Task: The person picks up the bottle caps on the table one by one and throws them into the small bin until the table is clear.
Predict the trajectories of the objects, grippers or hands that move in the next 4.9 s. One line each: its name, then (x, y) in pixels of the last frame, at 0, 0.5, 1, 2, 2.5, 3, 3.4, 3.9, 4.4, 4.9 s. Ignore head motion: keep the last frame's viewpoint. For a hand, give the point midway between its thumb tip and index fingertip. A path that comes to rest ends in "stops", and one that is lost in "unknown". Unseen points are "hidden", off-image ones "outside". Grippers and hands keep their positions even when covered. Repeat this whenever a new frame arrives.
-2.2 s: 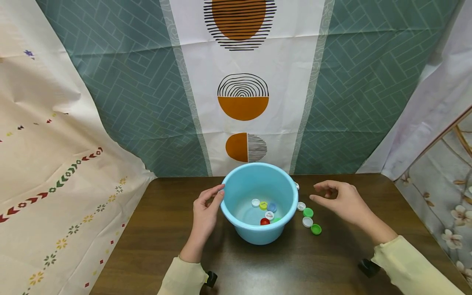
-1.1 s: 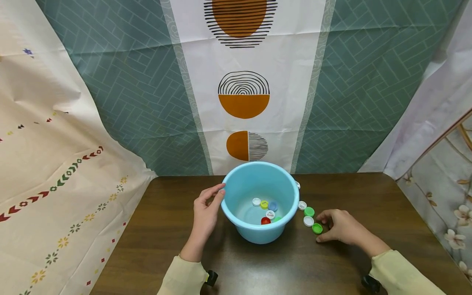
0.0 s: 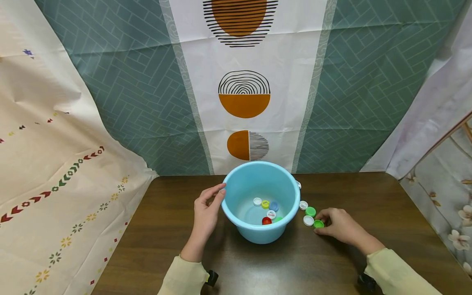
lime green bottle cap: (319, 224) (322, 217) (325, 197) (309, 177) (302, 172) (294, 169) (283, 170) (266, 171) (257, 176) (252, 179)
right hand: (313, 227) (317, 219) (321, 198) (305, 179) (297, 175) (290, 171) (278, 173) (262, 174) (251, 178) (247, 182)

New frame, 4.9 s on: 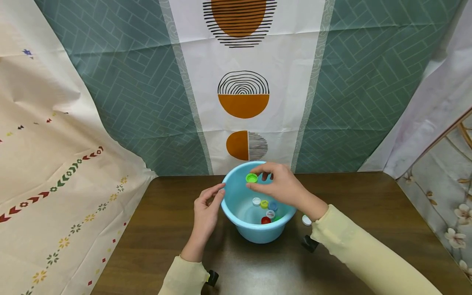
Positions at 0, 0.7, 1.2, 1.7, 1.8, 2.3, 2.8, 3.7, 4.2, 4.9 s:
right hand: (246, 182) (250, 179) (270, 172) (296, 173) (300, 174) (305, 194) (308, 214) (305, 223) (305, 218) (306, 218)

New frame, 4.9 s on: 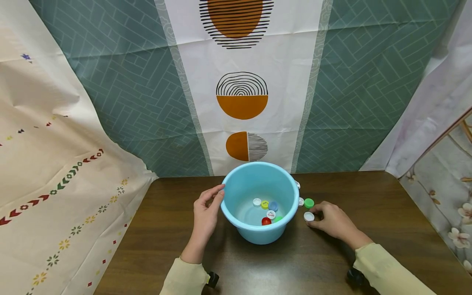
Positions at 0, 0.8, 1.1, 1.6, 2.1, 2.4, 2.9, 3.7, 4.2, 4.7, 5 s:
white bottle cap: (309, 216) (316, 201) (317, 196) (315, 184) (312, 176) (306, 173) (297, 168) (279, 165) (260, 173) (250, 181) (248, 184)
right hand: (307, 219) (314, 204) (315, 198) (313, 186) (309, 178) (303, 176) (295, 170) (277, 167) (258, 177) (247, 184) (244, 187)

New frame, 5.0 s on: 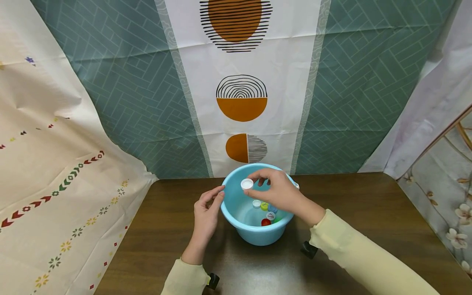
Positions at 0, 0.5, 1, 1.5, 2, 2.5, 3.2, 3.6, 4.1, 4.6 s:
white bottle cap: (247, 184) (259, 212) stops
right hand: (244, 188) (243, 188) (250, 185) (276, 175) (303, 179) (309, 192) (307, 203) stops

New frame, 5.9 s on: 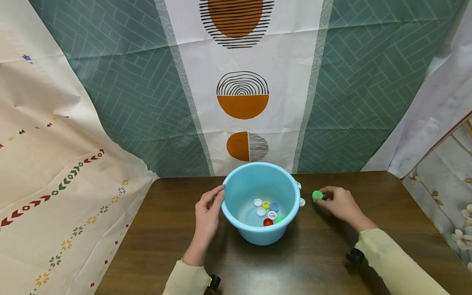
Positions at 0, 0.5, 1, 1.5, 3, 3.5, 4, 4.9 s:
light green bottle cap: (317, 195) (318, 192) (315, 186) (309, 178) (263, 177) (250, 184) (245, 187) (242, 219)
right hand: (315, 197) (315, 194) (313, 188) (306, 180) (259, 182) (247, 188) (242, 191) (261, 177)

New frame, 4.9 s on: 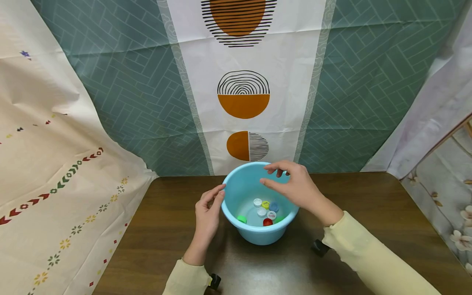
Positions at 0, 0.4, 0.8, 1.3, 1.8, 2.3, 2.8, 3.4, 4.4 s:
white printed bottle cap: (302, 202) (302, 202) (302, 202) (302, 202) (302, 202) (302, 201) (302, 201) (303, 201) (311, 189)
right hand: (262, 177) (286, 168) (306, 171) (302, 186) (299, 197) (297, 203) (298, 204) (299, 203) (308, 190)

